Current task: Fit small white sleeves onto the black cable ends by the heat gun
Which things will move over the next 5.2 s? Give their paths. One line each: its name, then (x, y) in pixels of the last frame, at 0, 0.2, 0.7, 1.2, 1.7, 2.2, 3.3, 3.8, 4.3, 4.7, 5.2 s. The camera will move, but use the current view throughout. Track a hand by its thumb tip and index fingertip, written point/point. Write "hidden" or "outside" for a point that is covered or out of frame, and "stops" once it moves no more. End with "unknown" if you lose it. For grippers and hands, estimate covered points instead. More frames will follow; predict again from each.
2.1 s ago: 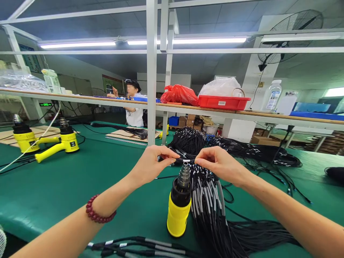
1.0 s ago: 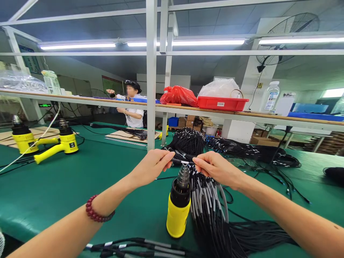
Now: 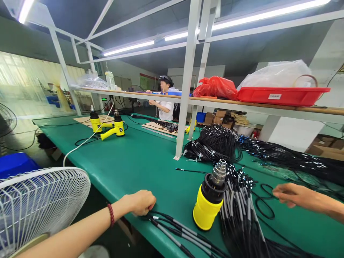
black cable with white sleeve: (161, 215) (166, 209) (217, 187) (237, 159) (229, 157) (226, 156) stops
left hand: (144, 210)/(149, 214) (148, 200)/(152, 202) (202, 172)/(200, 177) (228, 159)/(218, 164) (220, 148)/(206, 162) (218, 149)/(205, 160) (217, 147)/(206, 161) (218, 152)/(210, 155) (218, 149)/(210, 159) (217, 153)/(213, 154) (217, 143)/(208, 159)

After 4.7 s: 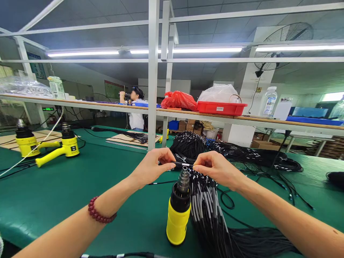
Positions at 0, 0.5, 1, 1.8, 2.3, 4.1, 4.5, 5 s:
black cable with white sleeve: hidden hidden hidden hidden hidden outside (132, 253) (158, 197)
left hand: (178, 164)/(175, 165) (177, 155)/(170, 171) (177, 160)/(172, 168) (177, 158)/(172, 170) (177, 157)/(171, 173) outside/(124, 254) (115, 246)/(115, 249) (134, 177)/(129, 185)

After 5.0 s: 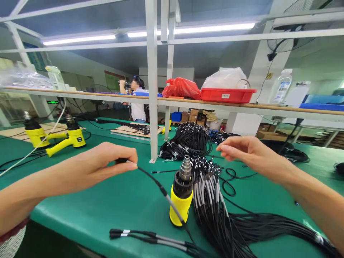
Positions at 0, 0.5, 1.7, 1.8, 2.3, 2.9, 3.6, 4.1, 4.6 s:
black cable with white sleeve: (159, 185) (191, 153) (187, 155) (188, 155) (188, 153) stops
left hand: (134, 165)/(130, 173) (189, 150)/(181, 162) (181, 152)/(173, 159) (181, 152)/(173, 159) (180, 146)/(173, 162) (179, 147)/(174, 161) (180, 149)/(175, 160) (179, 148)/(172, 159) (178, 146)/(173, 158)
right hand: (219, 149)/(218, 156) (198, 154)/(205, 164) (193, 155)/(200, 160) (193, 155)/(200, 160) (196, 155)/(197, 162) stops

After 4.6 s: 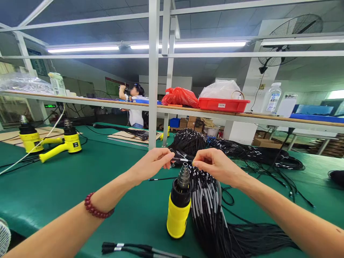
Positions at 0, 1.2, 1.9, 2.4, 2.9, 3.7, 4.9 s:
black cable with white sleeve: (184, 160) (185, 162) (209, 167) hidden hidden hidden hidden
black cable with white sleeve: (132, 245) (132, 245) (132, 245) (138, 251) (145, 227) (188, 165) (185, 160)
left hand: (177, 153)/(172, 165) (180, 155)/(169, 168) (165, 165)/(161, 170) (117, 257)/(120, 249) (128, 215)/(124, 221) (181, 167)/(178, 170) (178, 159)/(171, 166)
right hand: (194, 164)/(197, 170) (195, 164)/(196, 173) (208, 165)/(216, 174) (232, 199)/(234, 206) unknown

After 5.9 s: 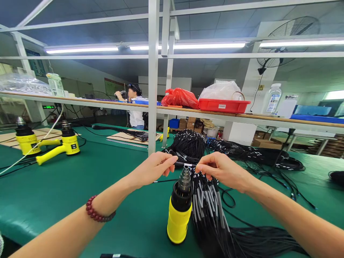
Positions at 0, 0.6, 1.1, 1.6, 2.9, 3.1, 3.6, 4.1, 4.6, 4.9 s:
black cable with white sleeve: (188, 165) (186, 166) (184, 164) (186, 164) (210, 175) hidden hidden hidden hidden hidden
black cable with white sleeve: (118, 256) (118, 256) (118, 256) (118, 256) (118, 256) outside outside hidden (188, 172) (189, 169)
left hand: (179, 158)/(172, 173) (180, 159)/(170, 175) (178, 158)/(173, 169) (179, 160)/(174, 170) (162, 187)/(159, 186) (120, 255)/(126, 241) (117, 248)/(118, 251) (176, 184)/(174, 192) (180, 173)/(172, 182) (182, 171)/(166, 182)
right hand: (197, 168)/(198, 177) (195, 169)/(197, 179) (194, 168)/(195, 176) (196, 168)/(197, 173) (211, 173)/(221, 184) (228, 198)/(235, 205) (223, 192)/(225, 197) (194, 208)/(185, 201) (196, 166)/(203, 176) (194, 166)/(201, 172)

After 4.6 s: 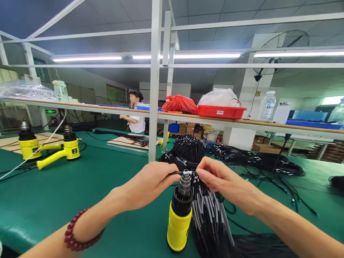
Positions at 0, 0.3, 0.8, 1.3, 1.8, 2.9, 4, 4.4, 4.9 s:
left hand: (181, 176)/(173, 185) (183, 174)/(168, 186) (181, 162)/(170, 179) (181, 162)/(172, 177) (182, 163)/(173, 176) (181, 163)/(174, 173) (181, 162)/(176, 170) (182, 163)/(176, 175) (180, 162)/(172, 178)
right hand: (195, 170)/(202, 179) (193, 170)/(200, 176) (193, 168)/(200, 174) (193, 168)/(199, 173) (193, 168)/(199, 173) (194, 172)/(195, 178) stops

